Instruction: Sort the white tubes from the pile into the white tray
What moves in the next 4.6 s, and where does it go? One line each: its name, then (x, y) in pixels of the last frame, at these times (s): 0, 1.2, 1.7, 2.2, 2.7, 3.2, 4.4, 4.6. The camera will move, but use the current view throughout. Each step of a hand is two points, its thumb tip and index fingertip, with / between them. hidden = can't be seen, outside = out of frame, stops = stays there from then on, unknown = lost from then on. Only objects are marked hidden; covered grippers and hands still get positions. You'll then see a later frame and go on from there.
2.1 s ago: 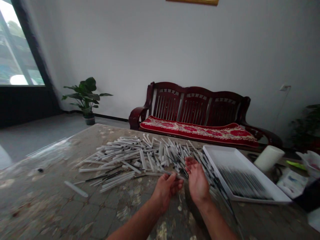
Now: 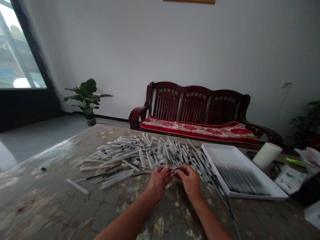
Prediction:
translucent white pen tube: (165, 169) (166, 169) (167, 170) (167, 170) (172, 171) (178, 186) (163, 165) (163, 165)
left hand: (169, 166)/(168, 167) (172, 167)/(170, 168) (172, 166)/(171, 168) (172, 166)/(171, 169) (178, 172)/(177, 171) (180, 178)/(179, 187) (169, 163)/(166, 165) (170, 164)/(167, 166)
right hand: (177, 170)/(177, 168) (179, 168)/(177, 173) (181, 167)/(179, 174) (178, 168)/(177, 175) (183, 166)/(185, 178) (190, 166)/(188, 173) (186, 174)/(182, 172) (184, 173)/(181, 171)

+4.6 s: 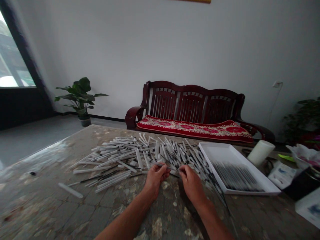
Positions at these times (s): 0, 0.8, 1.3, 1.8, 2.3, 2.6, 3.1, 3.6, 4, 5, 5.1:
translucent white pen tube: (161, 165) (167, 167) (169, 170) (185, 174) (226, 170) hidden hidden hidden hidden hidden hidden
translucent white pen tube: hidden hidden hidden hidden hidden hidden hidden hidden hidden (154, 138) (149, 150)
thin black pen refill: hidden hidden hidden hidden hidden hidden hidden hidden (163, 162) (174, 162) (169, 160)
left hand: (168, 164)/(165, 166) (172, 167)/(169, 167) (172, 170)/(172, 169) (171, 177)/(176, 168) (166, 170)/(169, 169) (163, 171)/(166, 169) (158, 169)/(162, 167) (158, 166)/(161, 165) (158, 160)/(159, 163) (155, 147)/(156, 147) (152, 147)/(154, 150)
right hand: (182, 173)/(178, 171) (177, 173)/(174, 172) (179, 169)/(177, 171) (190, 165)/(188, 168) (222, 165)/(223, 167) (218, 164)/(215, 163) (175, 166)/(174, 165) (175, 161)/(174, 162) (162, 164)/(160, 165) (176, 164)/(173, 163) (175, 165)/(172, 164)

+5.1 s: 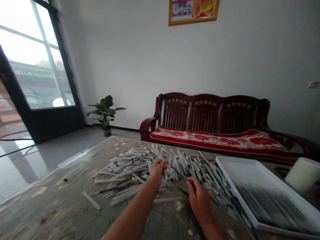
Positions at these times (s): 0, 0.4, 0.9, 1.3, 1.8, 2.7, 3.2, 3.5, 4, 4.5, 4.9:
translucent white pen tube: (161, 163) (154, 169) (154, 169) (154, 168) (154, 167) (161, 175) (169, 181) stops
thin black pen refill: (182, 176) (177, 178) (175, 179) (175, 178) (175, 178) hidden hidden hidden hidden hidden hidden
left hand: (165, 160)/(166, 163) (157, 168)/(157, 169) (157, 167)/(157, 169) (157, 167)/(156, 169) (162, 167)/(159, 170) (166, 170)/(164, 173) (177, 181)/(175, 182) (174, 179)/(172, 180) (175, 179)/(173, 179) stops
right hand: (188, 182)/(185, 181) (186, 184)/(183, 184) (187, 185)/(183, 185) (187, 185)/(184, 185) (186, 186)/(183, 185) (198, 180)/(196, 179) (205, 193)/(202, 193) (195, 186)/(191, 184) (186, 186)/(184, 178) stops

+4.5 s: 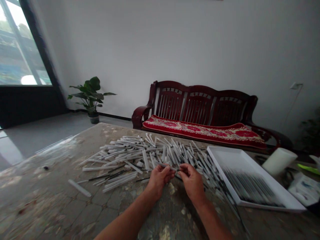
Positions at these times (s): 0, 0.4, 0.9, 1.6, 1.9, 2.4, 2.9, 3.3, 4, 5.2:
right hand: (181, 172)/(179, 167) (180, 172)/(178, 167) (179, 171)/(178, 170) (181, 169)/(179, 174) (180, 169)/(179, 176) (179, 169)/(179, 179) (179, 168)/(178, 181) (181, 169)/(180, 178) (201, 174)/(200, 173) (182, 171)/(178, 168)

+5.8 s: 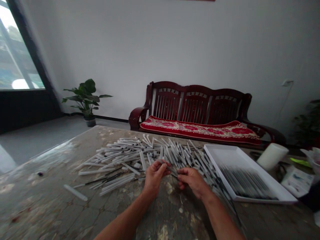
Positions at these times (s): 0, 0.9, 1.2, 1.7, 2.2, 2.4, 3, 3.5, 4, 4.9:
translucent white pen tube: (170, 169) (225, 164) (256, 183) hidden hidden hidden hidden hidden hidden hidden
thin black pen refill: hidden hidden hidden hidden hidden hidden hidden hidden (181, 167) (176, 173)
left hand: (168, 164)/(167, 164) (175, 175)/(172, 171) (174, 174)/(170, 170) (171, 170)/(168, 169) (170, 170)/(168, 169) (170, 170)/(168, 169) (173, 176)/(175, 169) (167, 167)/(168, 166) (160, 162)/(161, 164) (159, 161)/(160, 164)
right hand: (177, 176)/(176, 174) (224, 159)/(221, 164) (249, 175)/(251, 179) (236, 171)/(233, 168) (194, 162)/(192, 162) (191, 159)/(191, 159) (195, 166)/(194, 169) (187, 162)/(186, 165) (190, 166)/(189, 167) (188, 176)/(184, 178)

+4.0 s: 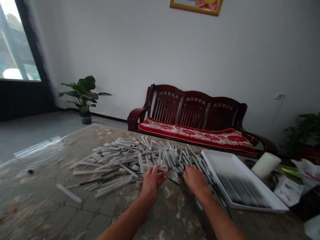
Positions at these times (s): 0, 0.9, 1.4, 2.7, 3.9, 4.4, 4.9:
translucent white pen tube: (158, 171) (158, 169) (170, 175) (160, 170) (164, 172) (165, 175) (166, 176)
thin black pen refill: (179, 171) (174, 177) hidden hidden hidden hidden hidden
left hand: (158, 166)/(159, 167) (158, 164)/(158, 167) (169, 171)/(169, 173) (163, 169)/(162, 171) (168, 170)/(166, 171) (170, 172)/(168, 174) (170, 172)/(169, 174)
right hand: (187, 170)/(187, 171) (186, 181)/(182, 183) (175, 177)/(180, 177) (184, 174)/(181, 173) (177, 176)/(176, 175) (180, 175)/(177, 180) (181, 174)/(179, 184)

